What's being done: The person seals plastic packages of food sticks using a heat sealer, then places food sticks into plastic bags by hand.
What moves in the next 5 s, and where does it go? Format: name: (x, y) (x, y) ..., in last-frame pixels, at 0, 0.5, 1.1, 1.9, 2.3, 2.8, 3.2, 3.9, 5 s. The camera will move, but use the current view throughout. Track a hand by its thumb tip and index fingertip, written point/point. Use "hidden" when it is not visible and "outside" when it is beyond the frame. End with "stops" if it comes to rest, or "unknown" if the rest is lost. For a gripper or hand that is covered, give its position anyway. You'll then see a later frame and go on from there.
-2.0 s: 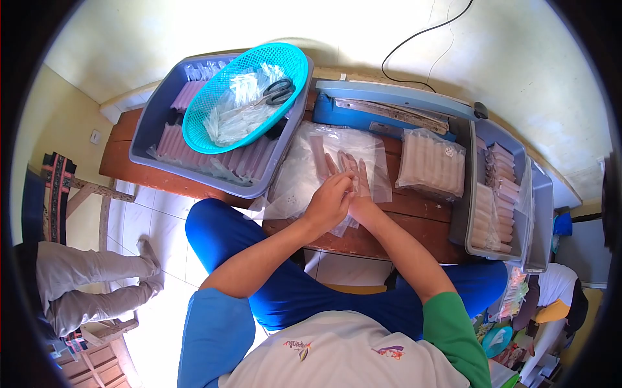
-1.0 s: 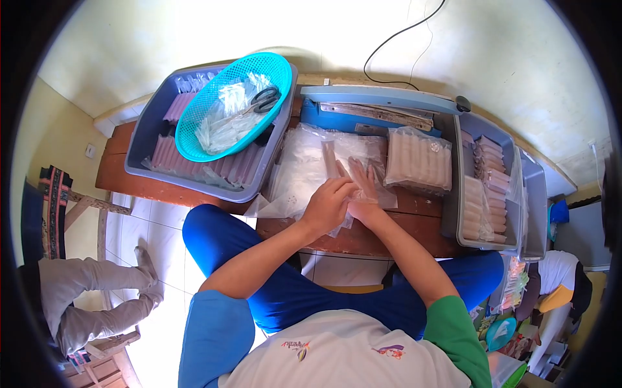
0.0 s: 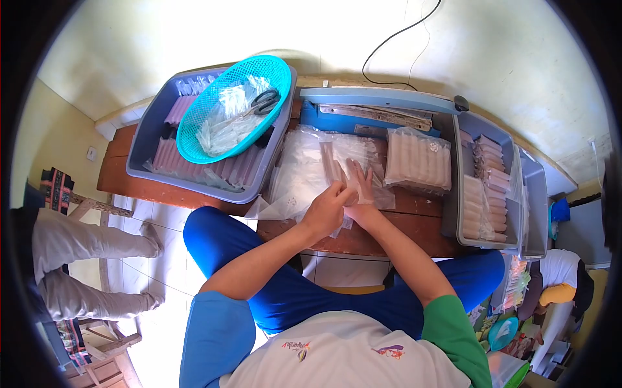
wrapped brown food stick: (466, 138) (466, 138) (466, 138) (466, 138) (472, 138) (467, 146) (466, 151) (481, 154) (410, 177)
left hand: (338, 204)/(352, 195) (346, 210)/(357, 199) (378, 200)/(377, 193) (467, 150)/(468, 146) (459, 145)/(459, 141) (456, 147)/(453, 143) (452, 157)/(454, 146) (469, 158)/(472, 146) (393, 189)/(393, 178)
right hand: (334, 192)/(337, 162) (342, 198)/(342, 170) (397, 213)/(401, 214) (476, 154)/(476, 156) (470, 155)/(472, 148) (462, 152)/(467, 143) (463, 165)/(462, 154) (491, 152)/(486, 161) (409, 188)/(405, 174)

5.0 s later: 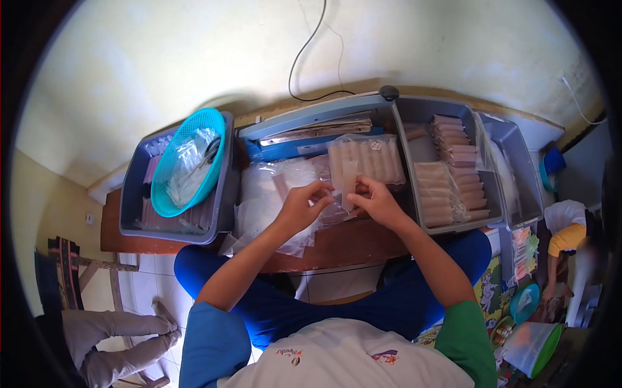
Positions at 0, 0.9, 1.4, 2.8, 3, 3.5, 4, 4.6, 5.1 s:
wrapped brown food stick: (349, 184) (325, 234) (320, 229) (292, 191) (289, 191) stops
left hand: (332, 201)/(332, 190) (305, 226)/(306, 215) (305, 224)/(308, 215) (301, 224)/(303, 217) (300, 224)/(302, 218) (299, 223)/(301, 218) (298, 224)/(299, 218) (339, 211)/(335, 201) (410, 151)/(409, 143)
right hand: (349, 196)/(346, 182) (336, 246)/(325, 233) (326, 237)/(319, 229) (306, 215)/(299, 197) (304, 215)/(297, 193) (302, 213)/(293, 192) (300, 219)/(294, 198) (354, 207)/(357, 206) (420, 142)/(421, 143)

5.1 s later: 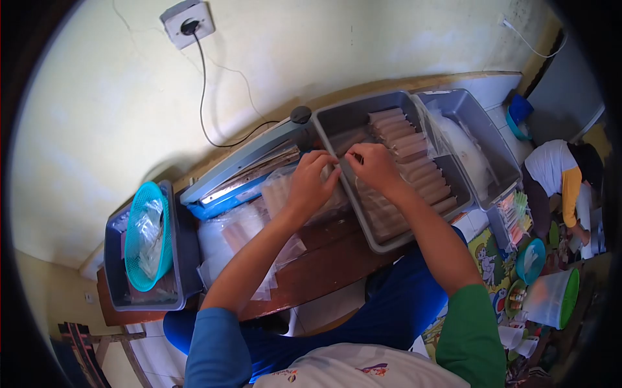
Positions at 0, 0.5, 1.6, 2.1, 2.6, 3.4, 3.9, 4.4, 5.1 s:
wrapped brown food stick: (350, 142) (356, 138) (358, 150) (356, 141) (340, 141) (279, 243) (272, 282) (265, 269) (259, 252)
left hand: (337, 171)/(334, 163) (340, 155)/(342, 152) (347, 165)/(345, 157) (352, 147)/(351, 143) (342, 145)/(338, 135) (260, 247)/(253, 242) (259, 273)/(258, 265) (254, 268)/(255, 264) (252, 269)/(253, 265)
right hand: (347, 157)/(350, 157) (367, 149)/(363, 146) (365, 164)/(354, 158) (359, 151)/(349, 142) (344, 148)/(344, 140) (285, 241)/(278, 229) (283, 284)/(278, 278) (276, 284)/(266, 279) (272, 270)/(265, 264)

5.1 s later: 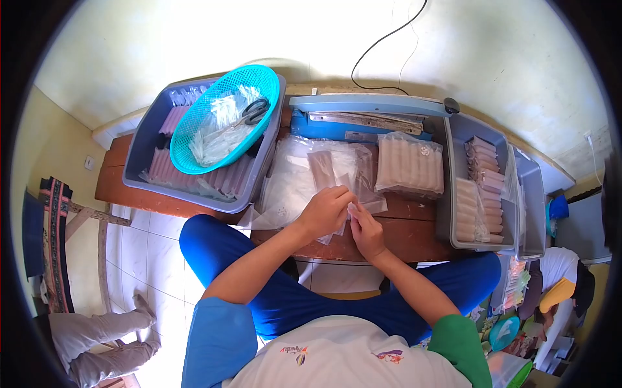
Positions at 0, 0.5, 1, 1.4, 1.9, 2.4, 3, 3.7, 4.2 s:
wrapped brown food stick: (349, 194) (343, 178) (339, 170) (336, 169) stops
left hand: (346, 206)/(351, 202) (347, 208)/(350, 204) (347, 211)/(350, 206) (346, 212)/(350, 208) (347, 212)/(351, 208) (397, 208)/(397, 199) (474, 189)/(474, 181) (485, 181)/(489, 174) (482, 181)/(486, 176)
right hand: (353, 217)/(352, 207) (344, 201)/(342, 181) (344, 198)/(345, 180) (344, 199)/(344, 187) (344, 201)/(344, 167) (403, 210)/(403, 208) (487, 187)/(486, 187) (493, 189)/(495, 180) (489, 190)/(491, 179)

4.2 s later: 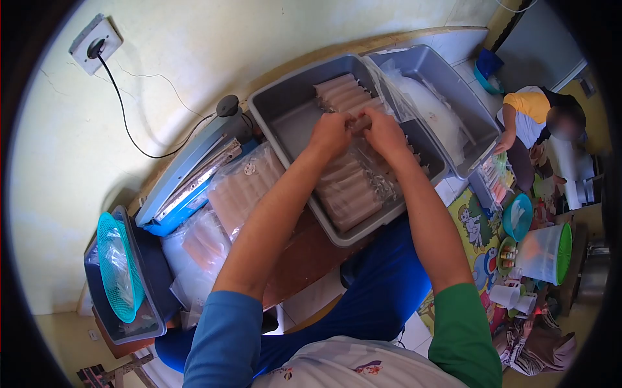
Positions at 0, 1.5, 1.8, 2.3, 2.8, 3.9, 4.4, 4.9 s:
wrapped brown food stick: (359, 123) (237, 264) (249, 267) (251, 278) (242, 272) (218, 237) (212, 235) (210, 234)
left hand: (350, 129)/(353, 119) (226, 282)/(215, 270) (231, 281)/(218, 269) (223, 274)/(221, 274) (222, 276)/(220, 275) (219, 279)/(216, 277) (223, 279)/(220, 276) (224, 265)/(218, 261)
right hand: (368, 129)/(362, 116) (249, 280)/(232, 273) (266, 275)/(245, 277) (273, 282)/(252, 286) (257, 294)/(240, 284) (222, 257)/(212, 241) (228, 260)/(215, 241) (238, 260)/(244, 256)

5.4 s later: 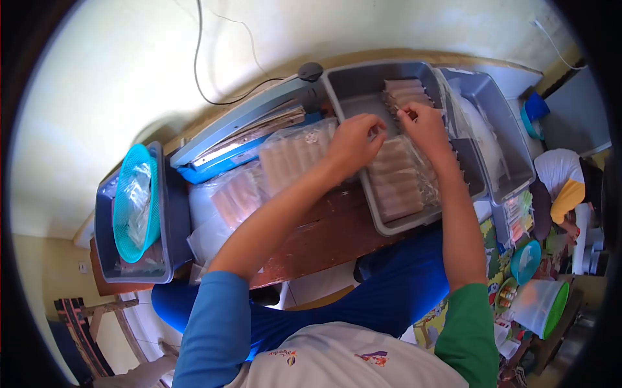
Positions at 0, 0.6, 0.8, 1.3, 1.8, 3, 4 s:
wrapped brown food stick: hidden (410, 115) (404, 104) (359, 127) (266, 209) (263, 239) (260, 207)
left hand: (383, 137)/(381, 128) (402, 132)/(401, 122) (406, 114)/(401, 102) (354, 144)/(347, 138) (275, 239)/(269, 229) (251, 226)/(246, 226) (253, 230)/(247, 229)
right hand: (401, 114)/(403, 113) (418, 118)/(414, 108) (409, 111)/(406, 98) (361, 149)/(352, 134) (285, 232)/(277, 225) (282, 254)/(271, 250) (273, 228)/(265, 219)

